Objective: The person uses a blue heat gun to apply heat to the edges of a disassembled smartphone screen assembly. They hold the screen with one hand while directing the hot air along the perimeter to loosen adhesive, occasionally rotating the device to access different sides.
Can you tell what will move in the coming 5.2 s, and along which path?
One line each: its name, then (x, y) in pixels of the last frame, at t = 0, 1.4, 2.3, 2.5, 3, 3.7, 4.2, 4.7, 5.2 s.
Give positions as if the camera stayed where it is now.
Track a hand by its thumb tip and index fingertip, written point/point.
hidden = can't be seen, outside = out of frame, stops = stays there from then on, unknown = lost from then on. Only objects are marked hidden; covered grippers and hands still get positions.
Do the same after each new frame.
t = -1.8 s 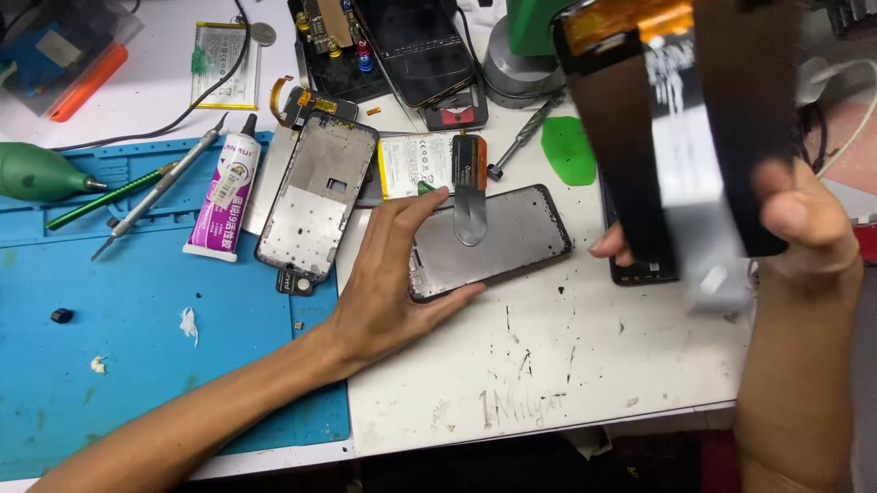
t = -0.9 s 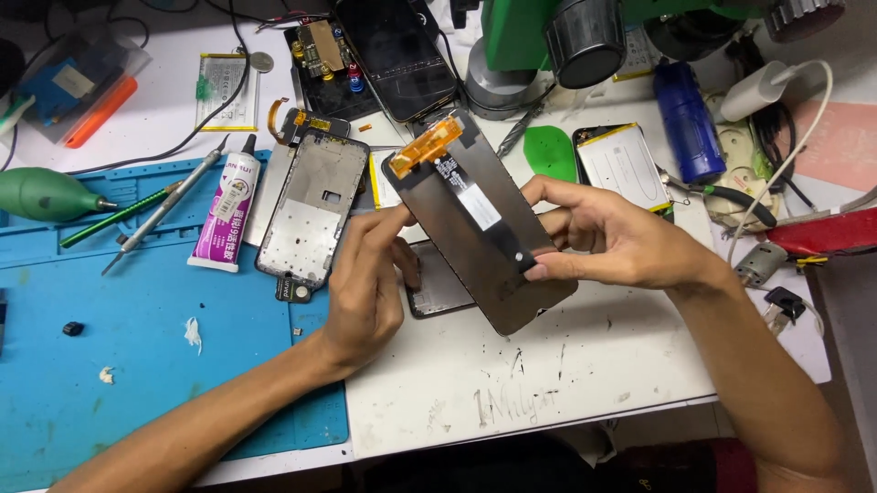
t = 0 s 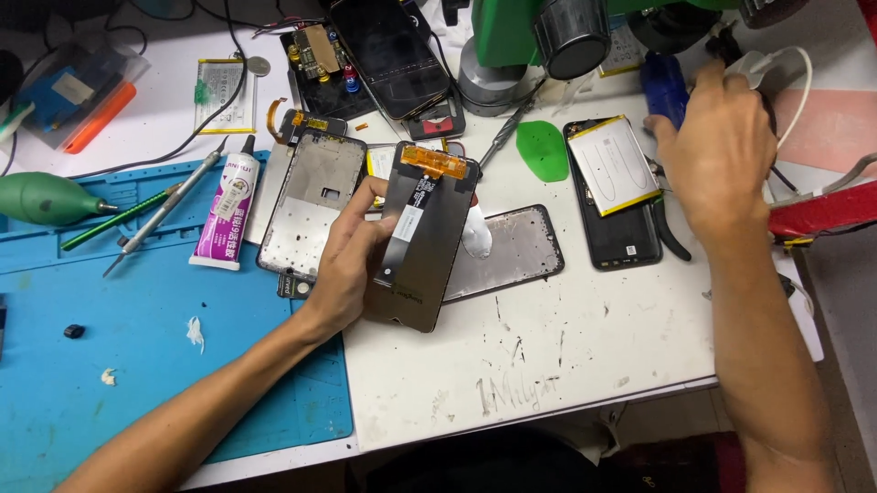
phone screen assembly with orange flex cable: (419, 237) (402, 254) (398, 254) (398, 255) (399, 255) (426, 224) (420, 227) stops
blue handheld tool with metal tip: (666, 93) (593, 182) (580, 198) (576, 199) (573, 203) (607, 173) (586, 180) (583, 184) (581, 190)
left hand: (392, 216)/(399, 207) (410, 218)/(411, 165) (403, 206)/(415, 162) (401, 203)/(414, 161) (406, 203)/(418, 161) (436, 184)/(435, 137) stops
right hand: (651, 122)/(705, 84) (559, 206)/(550, 164) (559, 224)/(555, 183) (556, 225)/(553, 185) (551, 228)/(549, 188) (583, 199)/(582, 156) (569, 209)/(571, 166) (569, 209)/(568, 169) (566, 217)/(565, 174)

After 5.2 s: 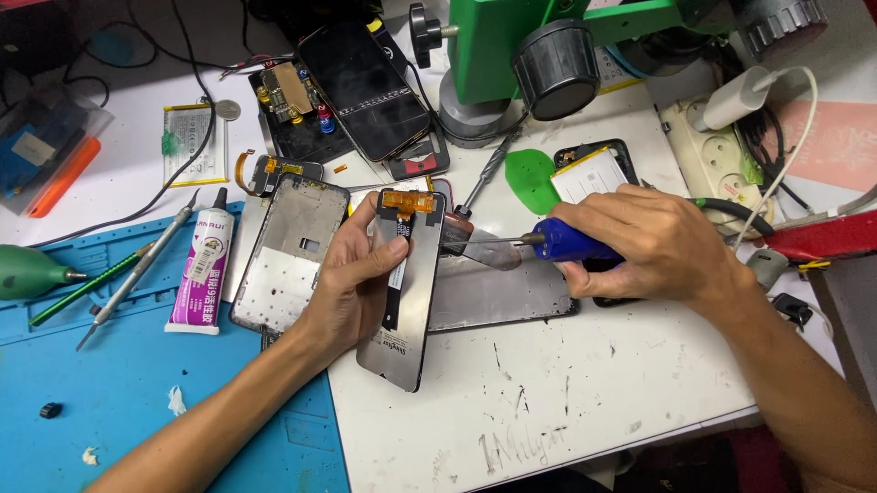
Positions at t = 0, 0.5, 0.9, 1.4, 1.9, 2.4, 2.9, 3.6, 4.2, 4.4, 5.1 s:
phone screen assembly with orange flex cable: (401, 289) (404, 281) (404, 280) (403, 280) (402, 282) (400, 282) (401, 283) (418, 286) (420, 290) (423, 298) (423, 300)
blue handheld tool with metal tip: (575, 242) (579, 235) (578, 239) (582, 233) (572, 247) (572, 251) (577, 237) (601, 216) (608, 215) (605, 225) (605, 233)
left hand: (410, 246)/(413, 185) (410, 240)/(403, 187) (411, 239)/(400, 187) (409, 241)/(399, 187) (407, 241)/(397, 183) (406, 241)/(398, 182) (408, 242)/(395, 179) (425, 260)/(414, 217) (431, 266)/(425, 229) (435, 274)/(434, 243) (435, 278)/(435, 243)
right hand: (561, 261)/(558, 215) (562, 258)/(561, 206) (565, 256)/(560, 212) (565, 257)/(567, 206) (557, 269)/(557, 219) (559, 269)/(555, 226) (558, 261)/(559, 210) (585, 227)/(588, 190) (587, 230)/(594, 188) (588, 240)/(589, 203) (590, 245)/(588, 208)

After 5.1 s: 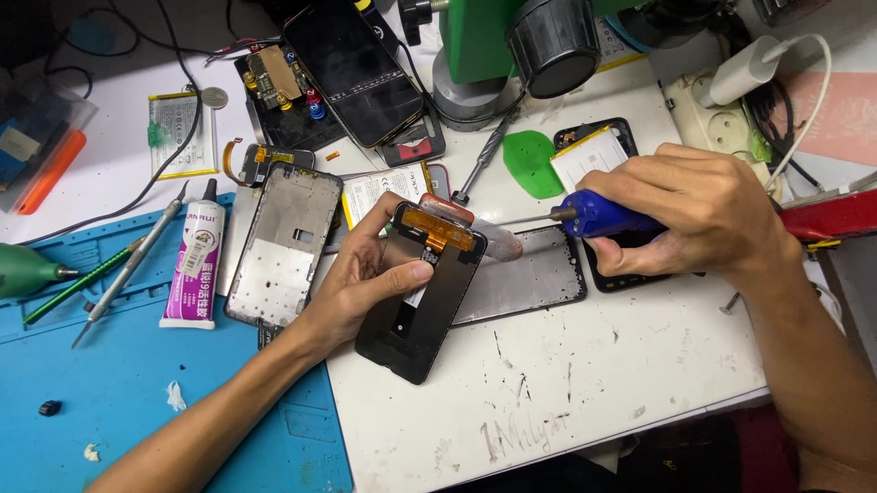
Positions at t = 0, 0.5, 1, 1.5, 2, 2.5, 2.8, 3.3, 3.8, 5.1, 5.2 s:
phone screen assembly with orange flex cable: (419, 292) (419, 293) (413, 290) (421, 289) (421, 302) (418, 303) (417, 301) (418, 304) (428, 309) (417, 273) (419, 278)
left hand: (431, 269)/(430, 232) (429, 268)/(432, 216) (420, 261)/(416, 214) (431, 270)/(434, 218) (441, 289)/(467, 216) (435, 290)/(461, 226) (435, 287)/(458, 229) (434, 290)/(458, 223) (452, 293)/(481, 236) (411, 224)/(413, 200) (414, 222)/(430, 194)
right hand: (592, 229)/(589, 191) (595, 231)/(593, 190) (596, 233)/(592, 190) (597, 226)/(595, 184) (593, 237)/(586, 198) (592, 240)/(586, 200) (590, 235)/(587, 195) (601, 235)/(592, 199) (599, 248)/(582, 193) (582, 230)/(578, 184) (570, 239)/(564, 192)

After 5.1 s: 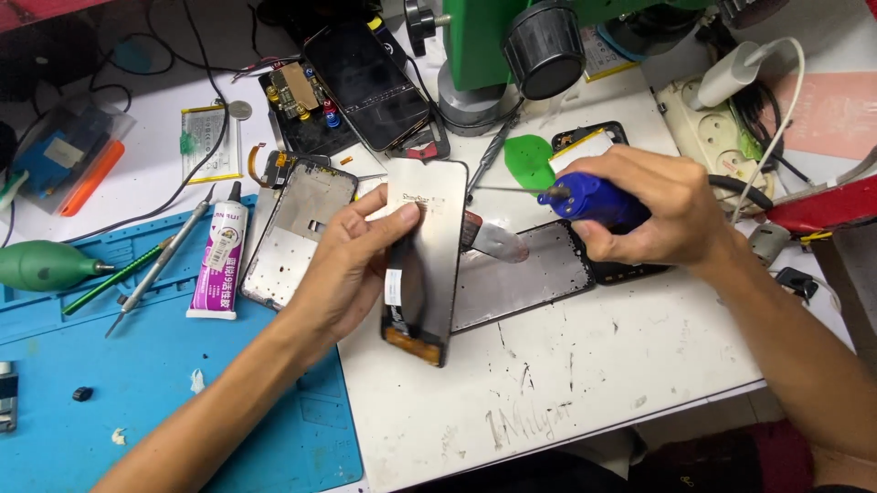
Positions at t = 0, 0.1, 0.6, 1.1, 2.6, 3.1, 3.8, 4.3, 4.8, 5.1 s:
phone screen assembly with orange flex cable: (423, 260) (425, 267) (406, 258) stops
blue handheld tool with metal tip: (599, 201) (586, 212) (567, 222) (562, 243) (575, 215) (571, 222) (566, 230) (562, 236) (555, 260) (552, 270)
left hand: (418, 213)/(419, 194) (420, 213)/(435, 190) (395, 205)/(411, 185) stops
right hand: (576, 219)/(572, 178) (566, 230)/(559, 186) (551, 244)/(549, 195) (546, 268)/(539, 219) (555, 236)/(557, 187) (552, 246)/(553, 193) (547, 255)/(546, 202) (547, 259)/(545, 212) (541, 275)/(534, 231) (543, 281)/(530, 239)

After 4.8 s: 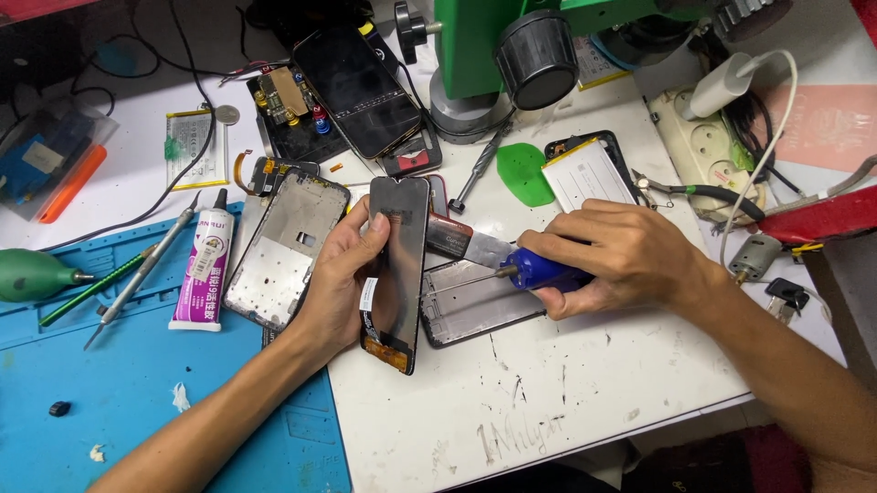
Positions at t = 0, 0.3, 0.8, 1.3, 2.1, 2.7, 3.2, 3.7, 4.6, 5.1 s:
phone screen assembly with orange flex cable: (395, 274) (396, 274) (400, 249) (414, 248) (404, 209) (405, 214) (404, 212) (403, 213) (403, 325) (389, 338)
blue handheld tool with metal tip: (548, 271) (545, 282) (575, 230) (584, 217) (577, 219) (579, 218) (582, 220) (581, 227) (584, 235) (573, 263)
left hand: (386, 219)/(407, 202) (387, 218)/(406, 197) (365, 205)/(351, 186) (414, 255)/(419, 190) (424, 264)/(406, 175) (425, 270)/(409, 179) (427, 267)/(399, 172) (425, 269)/(399, 173) (422, 301)/(455, 273) (430, 295)/(430, 301)
right hand: (535, 286)/(527, 242) (537, 293)/(523, 250) (556, 258)/(554, 203) (563, 233)/(560, 188) (563, 233)/(558, 192) (560, 237)/(563, 190) (562, 247)/(563, 190) (564, 250)/(563, 201) (567, 252)/(562, 204) (561, 284)/(549, 237)

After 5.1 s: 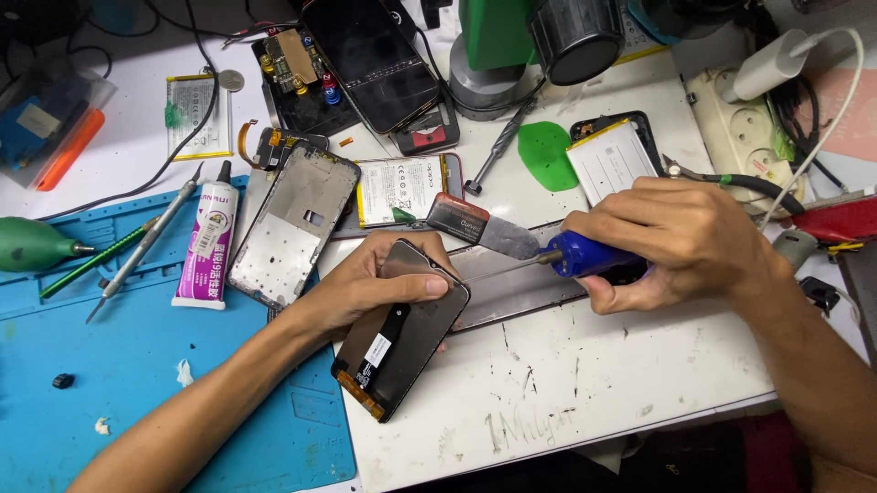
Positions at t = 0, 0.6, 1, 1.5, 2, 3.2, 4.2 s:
phone screen assembly with orange flex cable: (400, 329) (400, 331) (401, 329) (404, 347) (400, 355) (473, 321) (598, 151)
blue handheld tool with metal tip: (596, 256) (598, 250) (602, 253) (587, 251) (577, 262) (723, 156) (661, 187)
left hand: (445, 285)/(444, 290) (440, 284)/(444, 288) (437, 276)/(442, 280) (453, 326)/(465, 321) (450, 342)/(460, 344) (459, 260)/(472, 228) (482, 339)/(472, 266)
right hand: (582, 277)/(573, 227) (586, 269)/(578, 224) (592, 270)/(581, 225) (574, 274)/(568, 224) (562, 285)/(558, 234) (675, 174)/(721, 106) (627, 202)/(650, 147)

